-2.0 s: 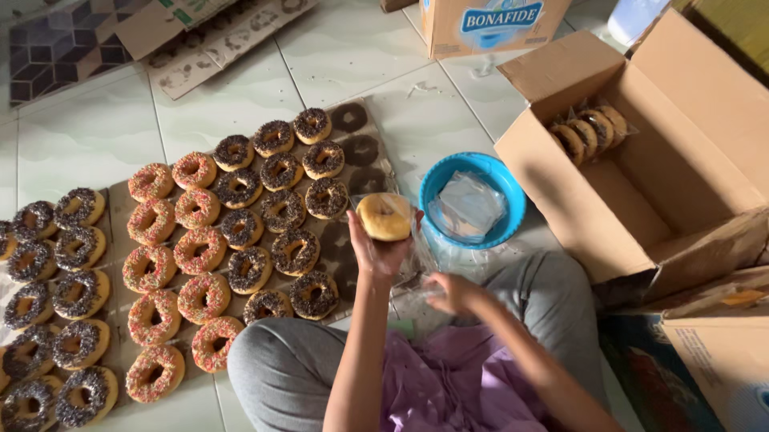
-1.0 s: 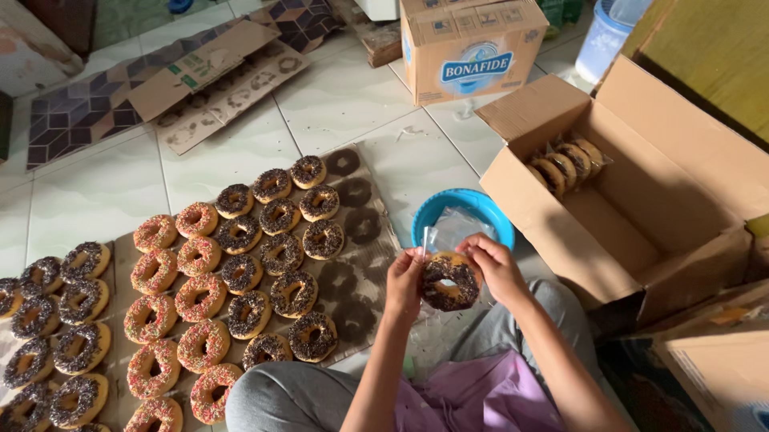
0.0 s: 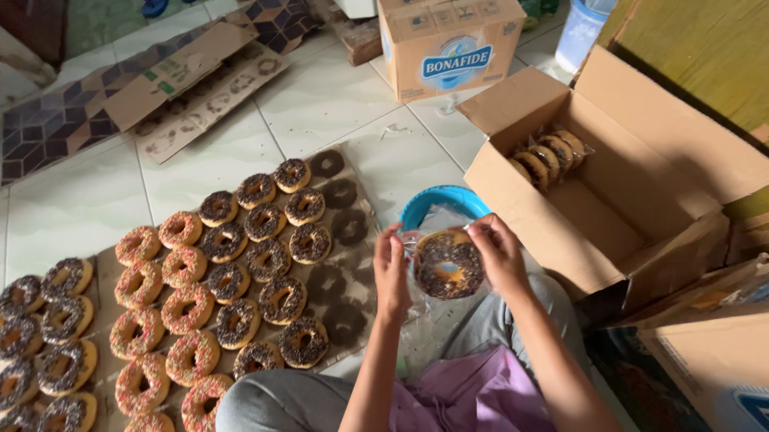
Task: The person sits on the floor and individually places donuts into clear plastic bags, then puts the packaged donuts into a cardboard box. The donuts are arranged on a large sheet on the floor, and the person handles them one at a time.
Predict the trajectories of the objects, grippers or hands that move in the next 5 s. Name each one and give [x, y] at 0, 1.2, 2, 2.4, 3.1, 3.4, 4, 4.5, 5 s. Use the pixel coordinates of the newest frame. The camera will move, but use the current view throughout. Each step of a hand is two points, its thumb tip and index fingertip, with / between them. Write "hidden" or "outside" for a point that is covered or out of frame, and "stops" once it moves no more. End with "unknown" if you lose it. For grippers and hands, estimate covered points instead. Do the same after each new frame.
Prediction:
chocolate sprinkle donut in clear bag: [448, 265] [582, 180] [593, 167] [598, 176] [579, 216] [579, 216] [558, 193] hidden hidden
clear plastic bag: hidden hidden [447, 224] [444, 225] [436, 253] [413, 266] [424, 242] [438, 243] [434, 238]
left hand: [396, 241]/[401, 228] [421, 236]/[427, 239] [442, 231]/[443, 226] [446, 226]/[443, 226] [386, 254]/[417, 253] [405, 265]/[400, 254] [407, 236]/[403, 234] [418, 233]/[417, 233] [415, 237]/[424, 230]
right hand: [467, 232]/[466, 232] [595, 177]/[595, 176] [607, 167]/[612, 161] [576, 186]/[576, 188] [453, 252]/[454, 251] [534, 191]/[548, 189] [545, 208]/[545, 201] [530, 219]/[525, 220] [523, 186]/[537, 168]

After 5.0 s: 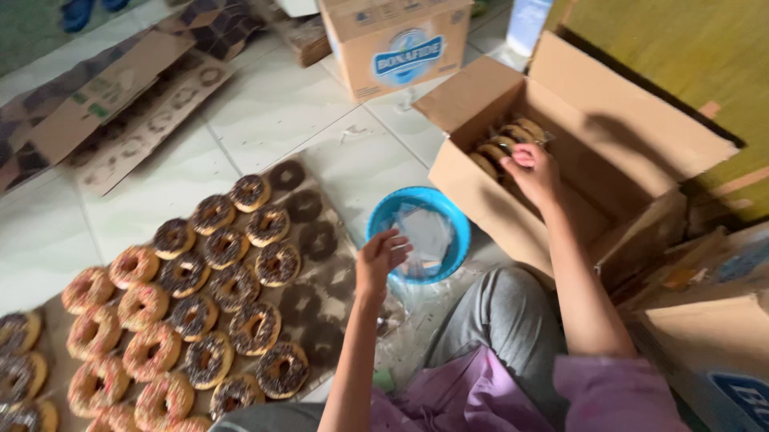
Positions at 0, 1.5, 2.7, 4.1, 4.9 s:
chocolate sprinkle donut: [278, 263] [278, 263] [278, 263] [363, 272] [386, 269]
clear plastic bag: [408, 240] [416, 306] [278, 294] [294, 274] [372, 285]
left hand: [389, 242]/[398, 233] [423, 315]/[426, 311] [235, 294]/[245, 289] [247, 292]/[269, 286] [380, 282]/[386, 264]
right hand: [492, 177]/[504, 155] [403, 346]/[398, 326] [334, 303]/[336, 277] [365, 297]/[385, 239] [398, 310]/[420, 263]

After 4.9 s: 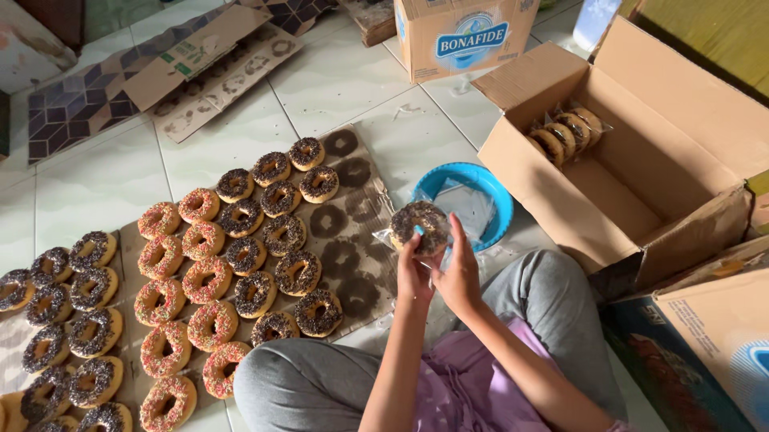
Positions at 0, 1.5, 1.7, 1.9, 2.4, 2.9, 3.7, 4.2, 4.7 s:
chocolate sprinkle donut: [419, 228] [376, 244] [376, 241] [385, 242] [438, 258] [438, 248] [457, 236] [459, 193] [574, 172]
clear plastic bag: [406, 236] [382, 249] [383, 244] [392, 245] [435, 249] [438, 245] [456, 231] [466, 183] [574, 169]
left hand: [413, 236]/[420, 223] [340, 236]/[379, 221] [333, 240]/[374, 221] [347, 240]/[386, 223] [401, 243]/[407, 240] [397, 224]/[400, 228] [411, 218]/[421, 207] [407, 184]/[420, 182] [463, 205]/[456, 191]
right hand: [428, 260]/[455, 215] [437, 352]/[438, 349] [425, 310]/[422, 296] [429, 268]/[426, 254] [455, 222]/[460, 221] [464, 227]/[461, 223] [470, 199]/[464, 201] [456, 214]/[466, 188] [570, 178]/[573, 180]

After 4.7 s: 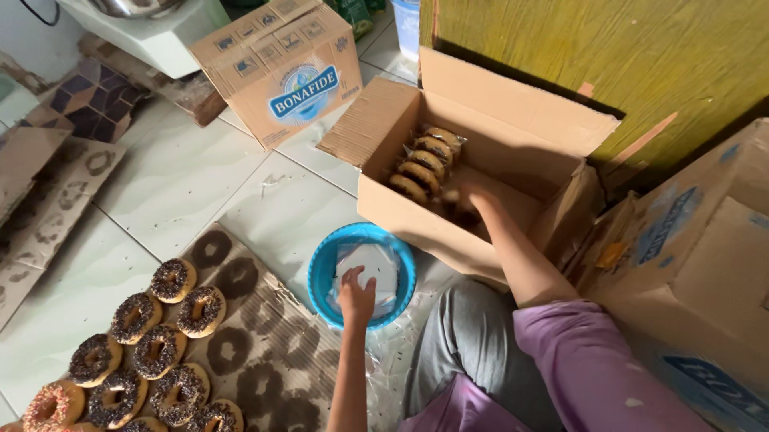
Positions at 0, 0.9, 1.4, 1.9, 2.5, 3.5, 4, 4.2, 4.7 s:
chocolate sprinkle donut: [459, 204] [447, 218] [447, 218] hidden hidden hidden hidden hidden hidden
chocolate sprinkle donut: [201, 311] [201, 311] [201, 311] [201, 311] [201, 311] [201, 311] [201, 311] [201, 311] [217, 315]
clear plastic bag: [458, 202] [447, 216] [447, 216] hidden hidden hidden hidden hidden hidden
clear plastic bag: [367, 270] [363, 277] [347, 280] [352, 330] [344, 416] [319, 386] [276, 381] [213, 408] [216, 397]
left hand: [374, 277]/[361, 265] [367, 288]/[363, 285] [343, 301]/[346, 294] [328, 352]/[329, 339] [344, 374]/[352, 367] [305, 382]/[288, 359] [242, 380]/[254, 366] outside/[183, 414] [160, 424]/[184, 394]
right hand: [458, 207]/[462, 206] [436, 189]/[430, 192] [376, 276]/[381, 267] [376, 320]/[376, 318] outside/[349, 422] [342, 396]/[316, 364] outside/[293, 399] [263, 359]/[263, 332] [217, 346]/[223, 286]

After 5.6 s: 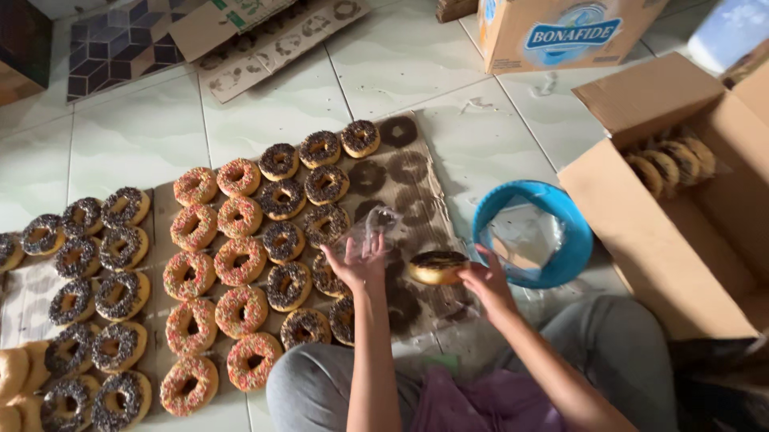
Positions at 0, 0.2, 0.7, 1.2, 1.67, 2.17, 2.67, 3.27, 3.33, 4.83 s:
chocolate sprinkle donut: [439, 266] [468, 266] [520, 280] [523, 278] [486, 267] [511, 267] [476, 275] [439, 252] [442, 255] [521, 292]
clear plastic bag: [374, 230] [398, 232] [463, 260] [517, 292] [503, 285] [509, 270] [479, 283] [442, 255] [445, 257] [521, 289]
left hand: [322, 248]/[352, 237] [345, 246]/[372, 233] [433, 256]/[439, 228] [482, 270]/[509, 250] [473, 271]/[484, 248] [450, 262]/[475, 253] [421, 259]/[472, 246] [385, 249]/[434, 226] [391, 250]/[435, 226] [484, 260]/[479, 257]
right hand: [459, 269]/[474, 241] [504, 281]/[515, 247] [532, 306]/[565, 267] [533, 312]/[594, 274] [560, 301]/[574, 276] [527, 299]/[528, 299] [497, 332]/[494, 326] [511, 370]/[504, 340] [492, 347]/[485, 315] [556, 274]/[546, 262]

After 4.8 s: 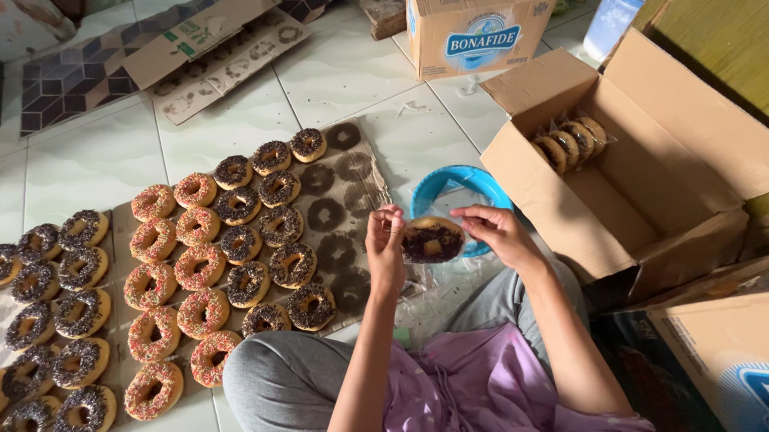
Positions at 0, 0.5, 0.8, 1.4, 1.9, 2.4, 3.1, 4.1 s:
chocolate sprinkle donut: [430, 240] [442, 245] [441, 245] [587, 136] [557, 188] [563, 189] [575, 192] [575, 192]
clear plastic bag: [430, 238] [441, 241] [442, 241] [588, 130] [558, 184] [564, 187] [576, 191] [576, 191]
clear plastic bag: hidden hidden hidden hidden hidden [446, 211] [439, 216] [450, 297]
left hand: [399, 218]/[396, 217] [393, 223]/[397, 222] [406, 210]/[424, 214] [391, 201]/[406, 196] [400, 213]/[412, 215] [405, 219]/[411, 218] [416, 223]/[413, 219] [419, 246]/[422, 247]
right hand: [463, 227]/[455, 218] [469, 216]/[464, 218] [469, 209]/[467, 205] [571, 156]/[590, 146] [556, 180]/[552, 177] [521, 145]/[520, 147] [446, 214]/[448, 215] [459, 256]/[446, 268]

